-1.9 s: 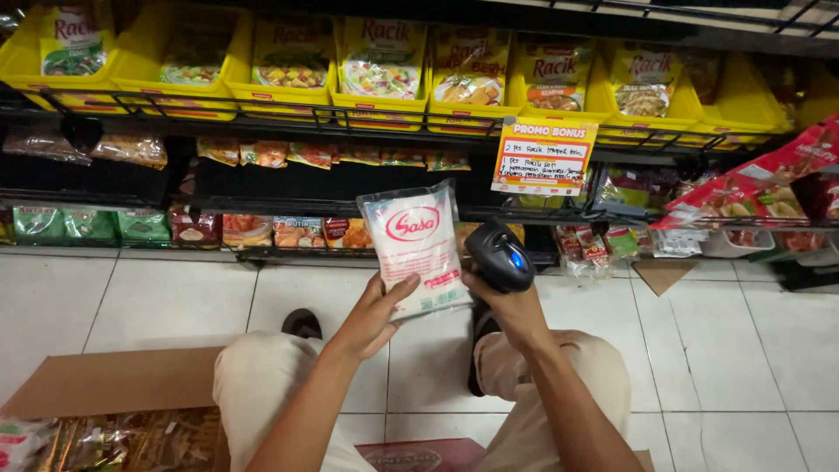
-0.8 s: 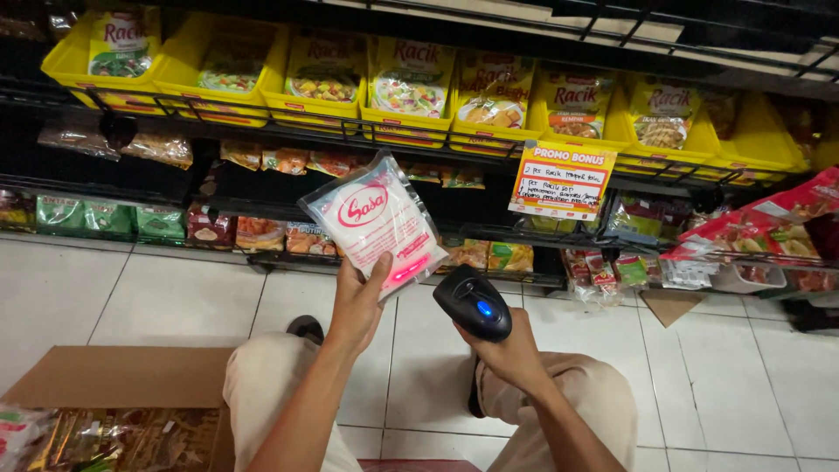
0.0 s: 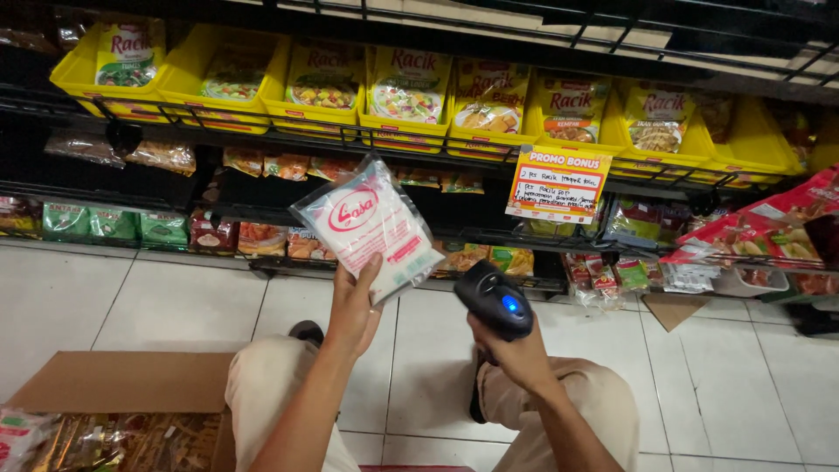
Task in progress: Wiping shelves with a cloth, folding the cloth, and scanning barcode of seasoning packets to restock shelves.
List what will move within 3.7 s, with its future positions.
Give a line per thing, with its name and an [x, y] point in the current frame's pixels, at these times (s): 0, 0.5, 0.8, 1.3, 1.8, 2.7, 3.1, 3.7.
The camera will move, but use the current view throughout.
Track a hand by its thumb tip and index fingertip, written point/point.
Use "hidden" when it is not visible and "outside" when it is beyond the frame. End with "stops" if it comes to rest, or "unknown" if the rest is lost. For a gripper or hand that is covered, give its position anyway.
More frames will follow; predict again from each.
black handheld barcode scanner: [494, 302] [517, 278] [525, 273] [469, 311] [468, 311] [523, 278] [546, 274] [595, 261]
white and red Sasa seasoning packet: [368, 229] [429, 257] [429, 258] [382, 232] [380, 231] [429, 283] [475, 334] [489, 284]
left hand: [377, 259]/[374, 238] [443, 303]/[434, 272] [443, 300]/[436, 268] [408, 270]/[396, 246] [407, 268]/[396, 246] [396, 270]/[437, 283] [460, 315]/[487, 332] [484, 305]/[480, 292]
right hand: [472, 322]/[476, 318] [473, 306]/[485, 289] [482, 299]/[495, 286] [456, 334]/[462, 340] [454, 336]/[462, 342] [491, 295]/[492, 285] [502, 291]/[514, 274] [559, 266]/[559, 258]

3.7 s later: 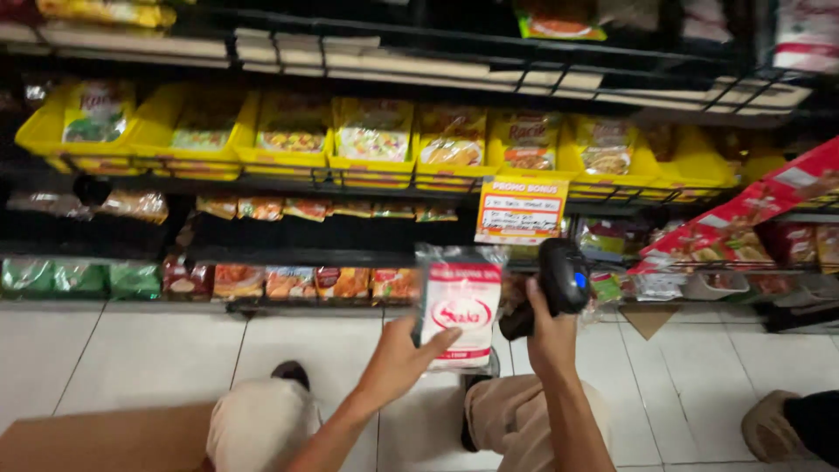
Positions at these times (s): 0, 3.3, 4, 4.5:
black handheld barcode scanner: [560, 279] hidden [419, 363] [434, 367]
white and red Sasa seasoning packet: [460, 311] [835, 20] hidden hidden
left hand: [456, 332]/[453, 319] [798, 7]/[760, 4] outside outside
right hand: [527, 287]/[527, 279] [416, 382]/[422, 356] [430, 387]/[442, 360] [450, 389]/[458, 360]

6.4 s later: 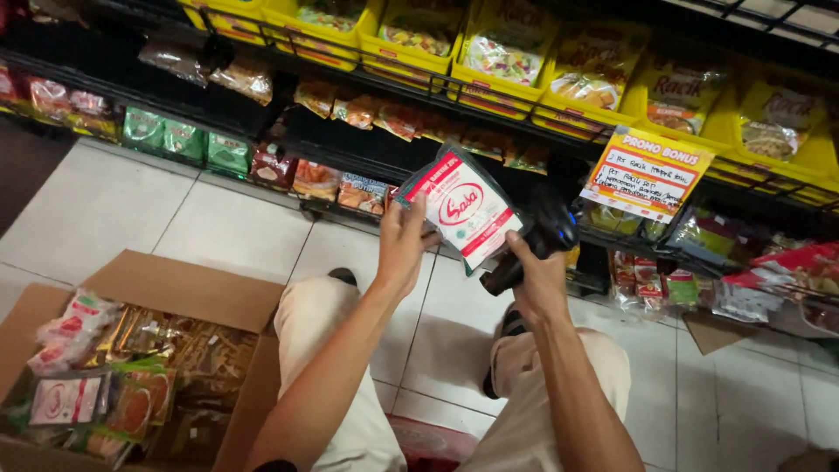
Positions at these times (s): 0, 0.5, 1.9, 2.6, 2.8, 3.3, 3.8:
black handheld barcode scanner: [545, 226] [562, 228] [494, 374] [518, 347] [572, 341] [657, 341] outside
white and red Sasa seasoning packet: [461, 207] [469, 211] [429, 228] [411, 226] [424, 236] [547, 424] [702, 354]
left hand: [424, 198]/[427, 197] [449, 227]/[429, 200] [439, 259]/[444, 230] [422, 285]/[432, 238] [427, 291]/[437, 241] [502, 360]/[541, 351] [674, 348]/[653, 322]
right hand: [509, 238]/[524, 216] [521, 242]/[535, 217] [488, 387]/[496, 373] [492, 374]/[503, 378] [532, 356]/[529, 352] [597, 348]/[608, 310] [781, 363]/[812, 340]

